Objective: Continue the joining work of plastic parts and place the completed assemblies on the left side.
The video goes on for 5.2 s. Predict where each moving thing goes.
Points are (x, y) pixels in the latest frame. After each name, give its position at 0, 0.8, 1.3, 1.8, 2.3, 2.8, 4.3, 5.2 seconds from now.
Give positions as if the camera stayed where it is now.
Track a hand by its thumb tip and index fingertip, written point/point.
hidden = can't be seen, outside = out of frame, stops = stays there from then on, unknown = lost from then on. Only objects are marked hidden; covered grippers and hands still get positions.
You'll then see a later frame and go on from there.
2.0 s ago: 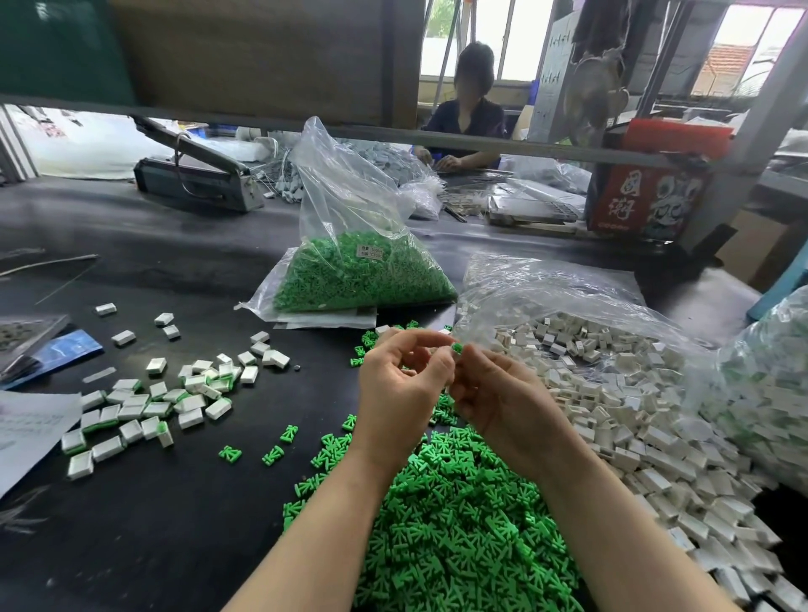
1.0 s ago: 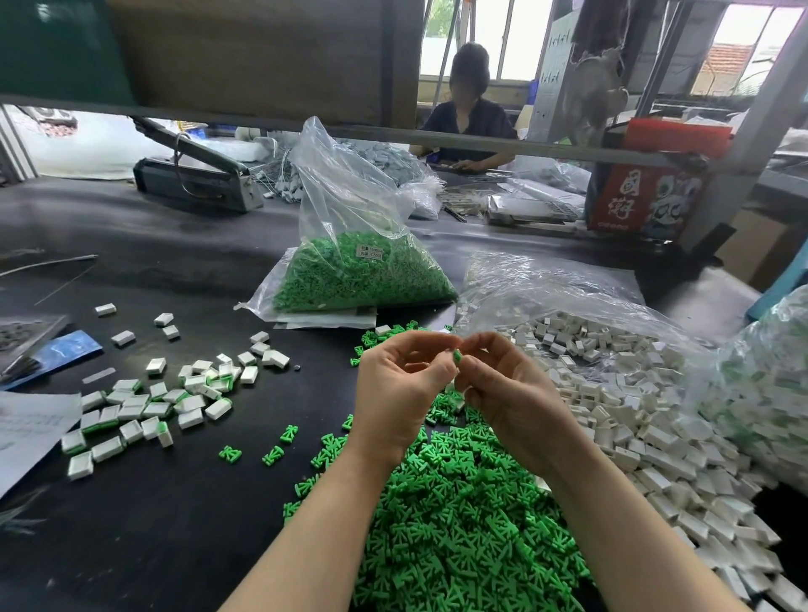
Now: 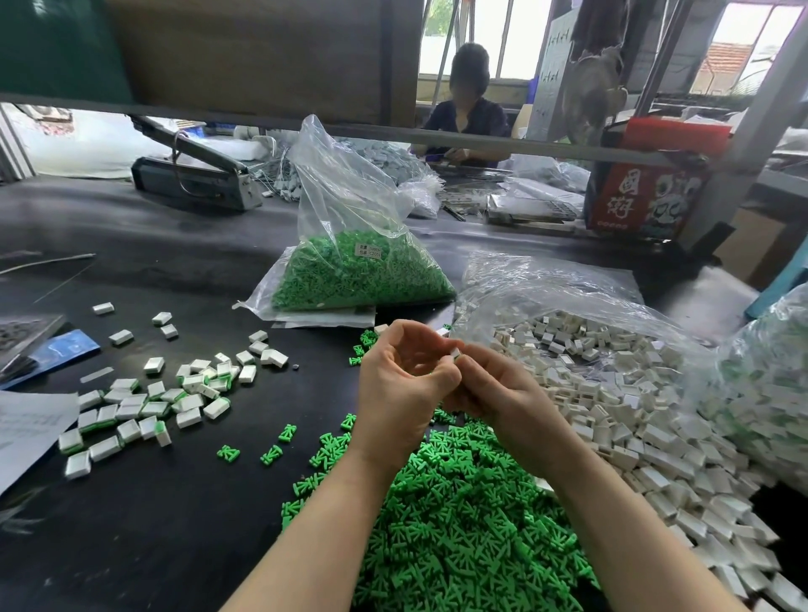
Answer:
left hand: (456, 360)/(444, 348) (463, 366)/(450, 357) (465, 358)/(453, 343) (453, 354)/(458, 340) (446, 361)/(454, 352) (457, 365)/(470, 351) (457, 366)/(470, 353) (456, 375)/(461, 365)
right hand: (453, 357)/(428, 363) (457, 355)/(439, 373) (471, 346)/(444, 388) (479, 340)/(452, 384) (463, 353)/(445, 386) (459, 354)/(426, 350) (463, 351)/(438, 381) (453, 358)/(416, 352)

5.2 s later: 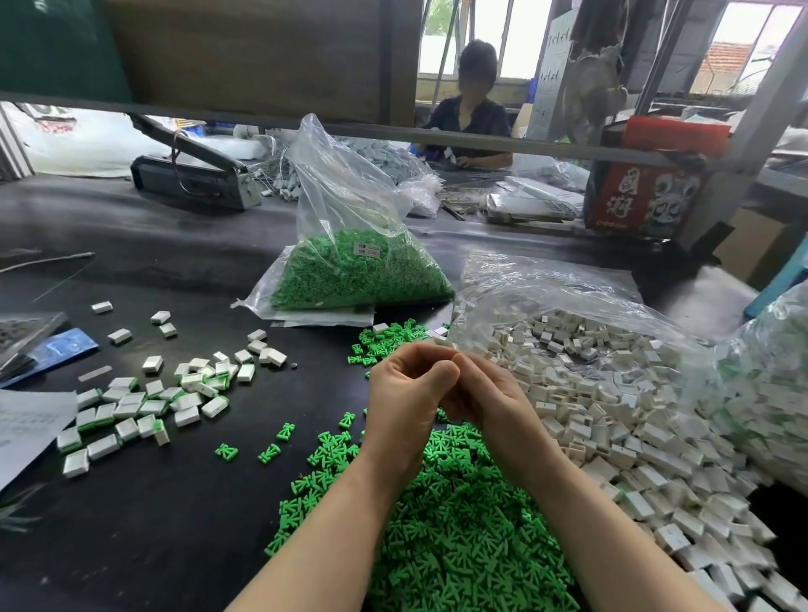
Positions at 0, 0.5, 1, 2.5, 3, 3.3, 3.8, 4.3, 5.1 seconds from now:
white plastic housing with green insert: hidden hidden hidden hidden hidden (455, 350) (401, 337) (348, 350) (271, 369)
left hand: (453, 374)/(459, 364) (451, 375)/(457, 367) (452, 376)/(458, 367) (451, 377)/(457, 371) (454, 370)/(459, 363) (453, 356)/(458, 346) (402, 338)/(399, 330) (257, 353)/(264, 350) (455, 415)/(458, 406)
right hand: (451, 357)/(414, 351) (448, 358)/(414, 356) (449, 359)/(415, 355) (448, 359)/(413, 355) (454, 349)/(415, 359) (463, 353)/(445, 378) (458, 354)/(449, 388) (457, 386)/(456, 385) (468, 394)/(450, 368)

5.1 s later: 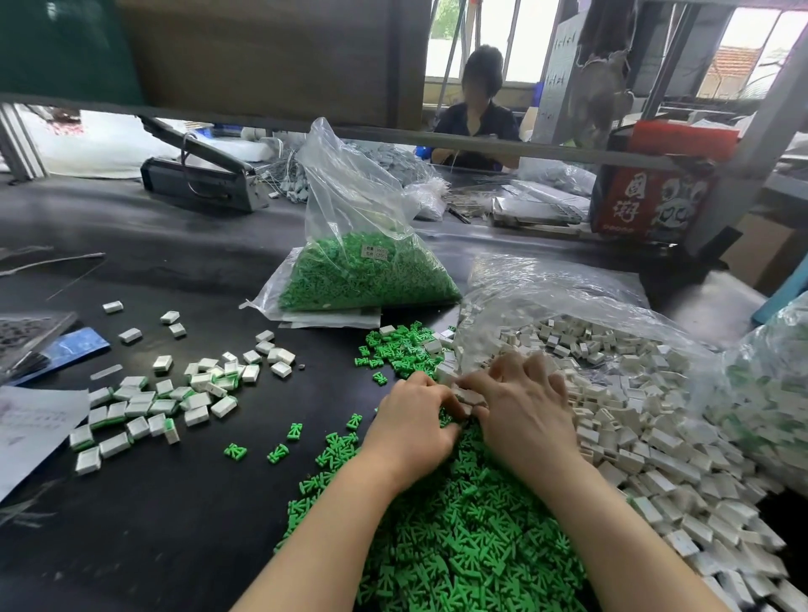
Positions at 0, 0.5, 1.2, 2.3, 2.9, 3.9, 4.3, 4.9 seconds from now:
white plastic housing: hidden (465, 407) (459, 408) (413, 343) (446, 347) (455, 351) (457, 359) (456, 367)
green plastic clip: hidden hidden hidden hidden (467, 344) (463, 350) (463, 359) (460, 365)
left hand: (461, 417)/(465, 409) (458, 415)/(463, 410) (460, 414)/(451, 396) (421, 354)/(419, 332) (457, 356)/(444, 344) (453, 361)/(453, 344) (456, 357)/(469, 380) (454, 365)/(463, 395)
right hand: (474, 397)/(456, 371) (485, 402)/(464, 384) (463, 402)/(460, 396) (446, 409)/(448, 406) (474, 357)/(471, 338) (462, 353)/(463, 377) (469, 348)/(473, 386) (463, 359)/(466, 397)

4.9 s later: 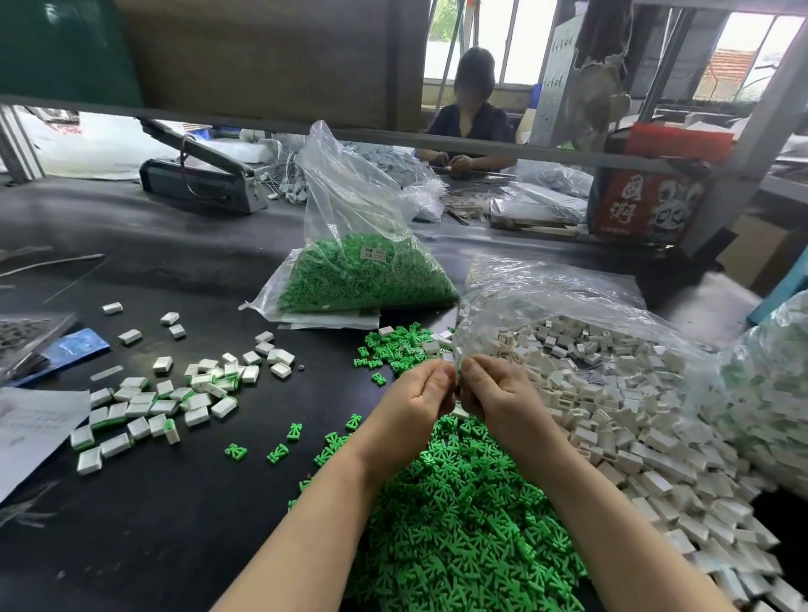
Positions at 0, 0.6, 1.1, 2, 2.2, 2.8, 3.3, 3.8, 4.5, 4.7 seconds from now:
white plastic housing: (454, 367) (455, 359) (445, 338) (447, 356) (445, 359) hidden hidden hidden hidden hidden
green plastic clip: (458, 366) (454, 349) (450, 333) (450, 355) (448, 358) (449, 363) hidden hidden hidden hidden
left hand: (453, 365)/(461, 396) (455, 363)/(472, 389) (445, 344)/(468, 341) (440, 357)/(450, 352) (437, 360)/(448, 354) (440, 371)/(455, 360) (451, 375)/(460, 370) (450, 379)/(460, 370) (457, 381)/(466, 374) (455, 382)/(466, 374)
right hand: (461, 360)/(464, 397) (455, 359)/(456, 392) (477, 342)/(457, 374) (461, 343)/(433, 374) (455, 346)/(428, 372) (457, 352)/(422, 380) (453, 352)/(427, 390) (454, 359)/(420, 368) (454, 361)/(423, 378) (457, 363)/(426, 379)

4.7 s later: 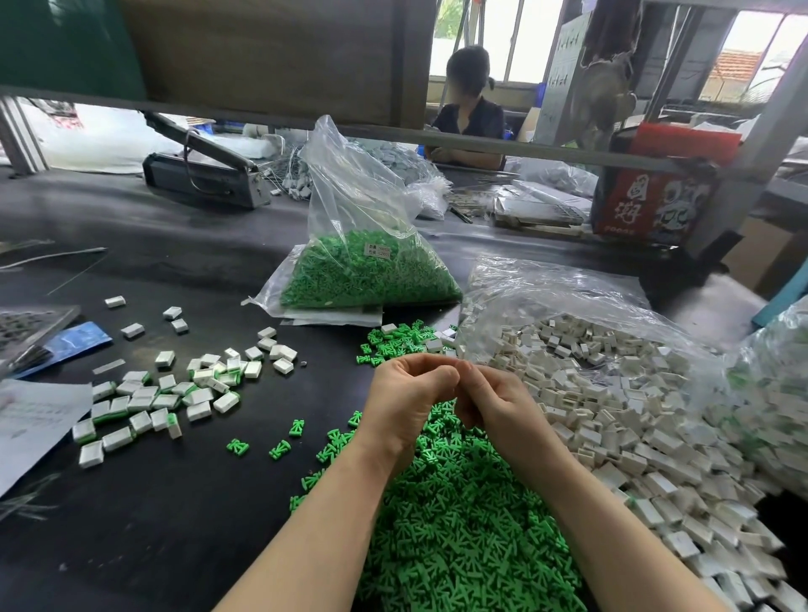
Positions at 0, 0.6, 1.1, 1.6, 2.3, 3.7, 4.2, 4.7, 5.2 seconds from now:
white plastic housing: hidden hidden (462, 365) (430, 360) hidden (262, 379) stops
green plastic clip: hidden hidden (466, 354) (439, 357) hidden (262, 383) stops
white plastic housing: hidden hidden hidden hidden hidden (429, 337) (411, 351) (444, 347) (460, 347)
left hand: (459, 381)/(469, 373) (453, 377)/(464, 370) (460, 360)/(467, 360) (420, 352)/(436, 361) (239, 369)/(255, 338) (423, 345)/(437, 330) (407, 349)/(429, 332) (439, 345)/(445, 334) (467, 360)/(461, 347)
right hand: (460, 361)/(429, 378) (460, 360)/(429, 374) (473, 344)/(453, 393) (460, 355)/(452, 396) (485, 369)/(494, 387) (438, 424)/(434, 412) (455, 378)/(450, 363) (479, 346)/(477, 338) (479, 343)/(479, 338)

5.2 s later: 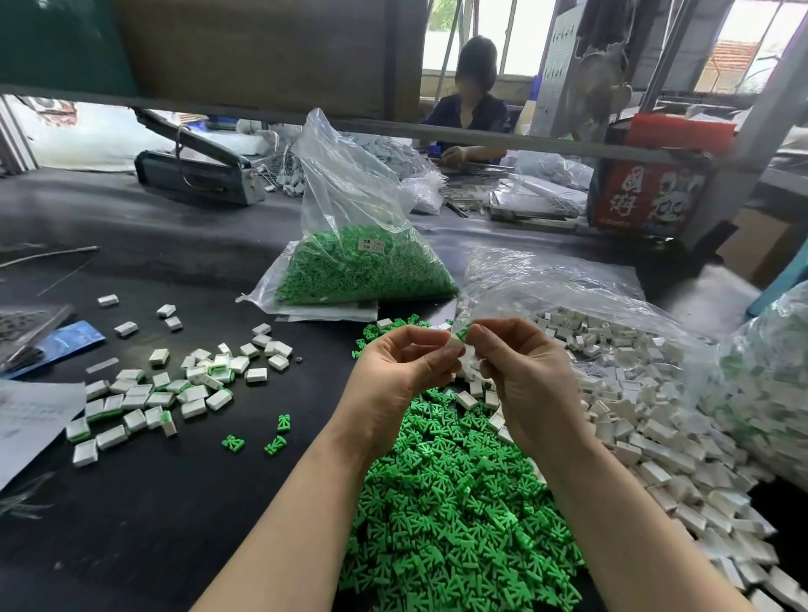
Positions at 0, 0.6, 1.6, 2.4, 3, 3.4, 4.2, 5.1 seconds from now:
white plastic housing: (453, 339) (455, 339) (448, 356) (447, 349) (450, 363) (446, 352) (427, 368) (446, 354)
green plastic clip: (462, 333) (470, 335) (455, 356) (454, 350) (455, 366) (454, 353) (461, 350) (454, 351)
left hand: (461, 353)/(455, 339) (459, 348)/(459, 338) (445, 365)/(449, 353) (440, 360)/(447, 348) (440, 374)/(449, 362) (437, 364)/(444, 354) (422, 367)/(433, 363) (438, 363)/(444, 353)
right hand: (473, 335)/(472, 330) (479, 330)/(479, 328) (455, 365)/(452, 358) (453, 362)/(465, 386) (453, 376)/(471, 399) (451, 368)/(461, 389) (470, 344)/(483, 364) (447, 361)/(462, 387)

